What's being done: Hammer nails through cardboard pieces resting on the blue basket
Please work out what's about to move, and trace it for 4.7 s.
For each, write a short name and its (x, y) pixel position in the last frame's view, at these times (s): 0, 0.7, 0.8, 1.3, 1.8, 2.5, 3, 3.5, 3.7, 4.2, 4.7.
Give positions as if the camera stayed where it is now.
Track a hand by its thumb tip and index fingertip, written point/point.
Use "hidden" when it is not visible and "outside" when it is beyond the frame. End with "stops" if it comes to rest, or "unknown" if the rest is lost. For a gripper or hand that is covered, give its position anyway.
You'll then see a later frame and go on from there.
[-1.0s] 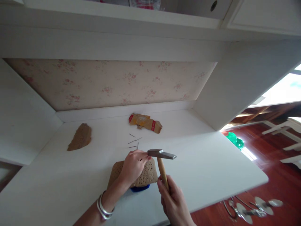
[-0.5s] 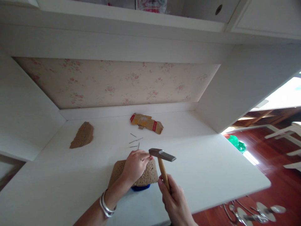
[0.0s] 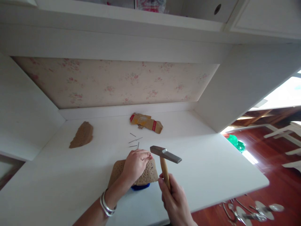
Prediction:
wooden-handled hammer: (164, 167) (161, 168) (161, 168) (161, 167) (162, 168) (165, 170) (160, 170) (162, 170) (159, 170) (170, 171) (174, 178)
left hand: (152, 156)/(152, 162) (151, 157)/(150, 163) (151, 157)/(151, 163) (152, 157)/(151, 164) (152, 158)/(151, 164) (152, 159)/(152, 155) (152, 160)/(152, 153) (152, 160)/(152, 152) (152, 160)/(152, 152) (141, 147)/(145, 145) (128, 146)/(128, 146)
right hand: (161, 179)/(158, 183) (158, 180)/(159, 188) (159, 180)/(158, 187) (158, 181)/(160, 189) (159, 180)/(159, 187) (161, 182)/(160, 188) (159, 184)/(162, 193) (160, 182)/(160, 191) (158, 183)/(161, 192) (166, 183)/(166, 186) (172, 193)/(170, 196)

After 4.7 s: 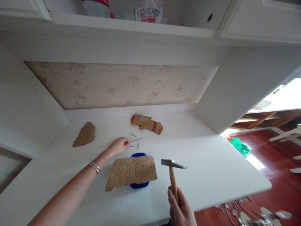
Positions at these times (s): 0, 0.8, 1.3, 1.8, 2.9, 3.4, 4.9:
wooden-handled hammer: (172, 176) (174, 176) (169, 172) (166, 167) (168, 161) (168, 161) (166, 180)
perforated cardboard sheet: (132, 171) (132, 171) (132, 171) (135, 170) (135, 165) (135, 164) (131, 166)
thin steel nail: (132, 141) (123, 135) (143, 165) (132, 157) hidden hidden hidden
left hand: (128, 145)/(128, 145) (122, 136)/(123, 136) (143, 157)/(145, 155) (133, 154)/(132, 157) (152, 164)/(153, 164) (152, 165)/(154, 166) (152, 166)/(151, 173)
right hand: (169, 190)/(168, 194) (169, 188)/(168, 193) (163, 182)/(164, 191) (156, 172)/(159, 175) (159, 162)/(164, 166) (159, 162)/(164, 166) (163, 193)/(168, 206)

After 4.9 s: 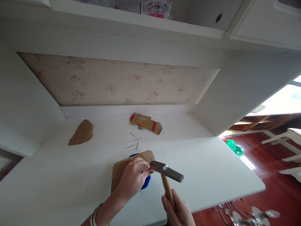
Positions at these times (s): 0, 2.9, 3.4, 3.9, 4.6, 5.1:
left hand: (152, 167)/(151, 174) (153, 170)/(154, 175) (154, 172)/(154, 174) (152, 172)/(154, 161) (152, 173)/(154, 157) (153, 176)/(154, 160)

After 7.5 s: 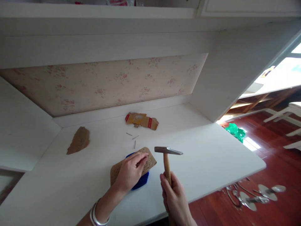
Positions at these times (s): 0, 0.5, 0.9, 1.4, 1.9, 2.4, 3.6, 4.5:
wooden-handled hammer: (166, 164) (164, 164) (164, 165) (162, 172) (166, 173) (164, 174) (162, 171) (161, 172)
left hand: (146, 158)/(150, 156) (146, 160)/(150, 155) (148, 162)/(151, 158) (149, 163)/(152, 166) (148, 162)/(149, 169) (147, 162)/(149, 169) (148, 162)/(150, 169) (149, 165)/(151, 167)
right hand: (161, 174)/(163, 183) (159, 175)/(162, 183) (160, 176)/(162, 184) (161, 186)/(166, 197) (161, 186)/(167, 197) (160, 186)/(165, 197) (161, 186)/(167, 198) (160, 188)/(168, 199)

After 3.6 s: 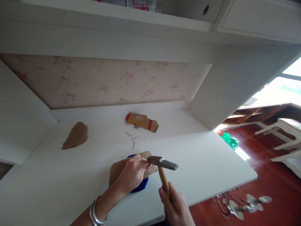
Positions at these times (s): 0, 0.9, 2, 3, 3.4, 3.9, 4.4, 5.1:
wooden-handled hammer: (162, 175) (161, 176) (165, 178) (163, 180) (169, 172) (165, 173) (167, 177) (172, 177)
perforated cardboard sheet: (132, 168) (131, 168) (132, 168) (132, 168) (133, 172) (133, 171) (133, 173) (133, 174)
left hand: (148, 164)/(150, 172) (150, 167)/(151, 169) (152, 172)/(151, 157) (152, 173)/(151, 154) (145, 169)/(151, 155) (147, 166)/(152, 155) (147, 164)/(153, 158) (125, 141)/(130, 138)
right hand: (161, 189)/(166, 202) (160, 191)/(166, 203) (159, 192)/(165, 203) (160, 194)/(165, 204) (166, 185)/(171, 197) (162, 186)/(169, 199) (164, 191)/(169, 204) (167, 191)/(171, 203)

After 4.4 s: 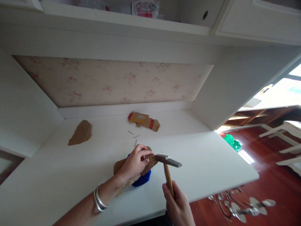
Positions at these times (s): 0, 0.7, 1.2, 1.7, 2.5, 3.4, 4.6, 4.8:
wooden-handled hammer: (167, 172) (172, 173) (173, 173) (171, 172) (171, 170) (171, 161) (148, 154) (146, 152)
thin steel nail: (131, 132) (131, 132) hidden hidden (127, 135) (115, 157) (127, 156) (126, 155)
left hand: (148, 159)/(154, 154) (128, 138)/(133, 135) (131, 138)/(135, 137) (131, 138)/(133, 139) (126, 136)/(129, 136) (110, 156)/(114, 153) (126, 157)/(130, 155) (126, 156)/(129, 157)
right hand: (164, 184)/(169, 197) (167, 185)/(171, 197) (168, 186)/(172, 198) (166, 186)/(170, 197) (167, 181)/(170, 192) (166, 168)/(169, 177) (143, 159)/(148, 167) (141, 157)/(145, 165)

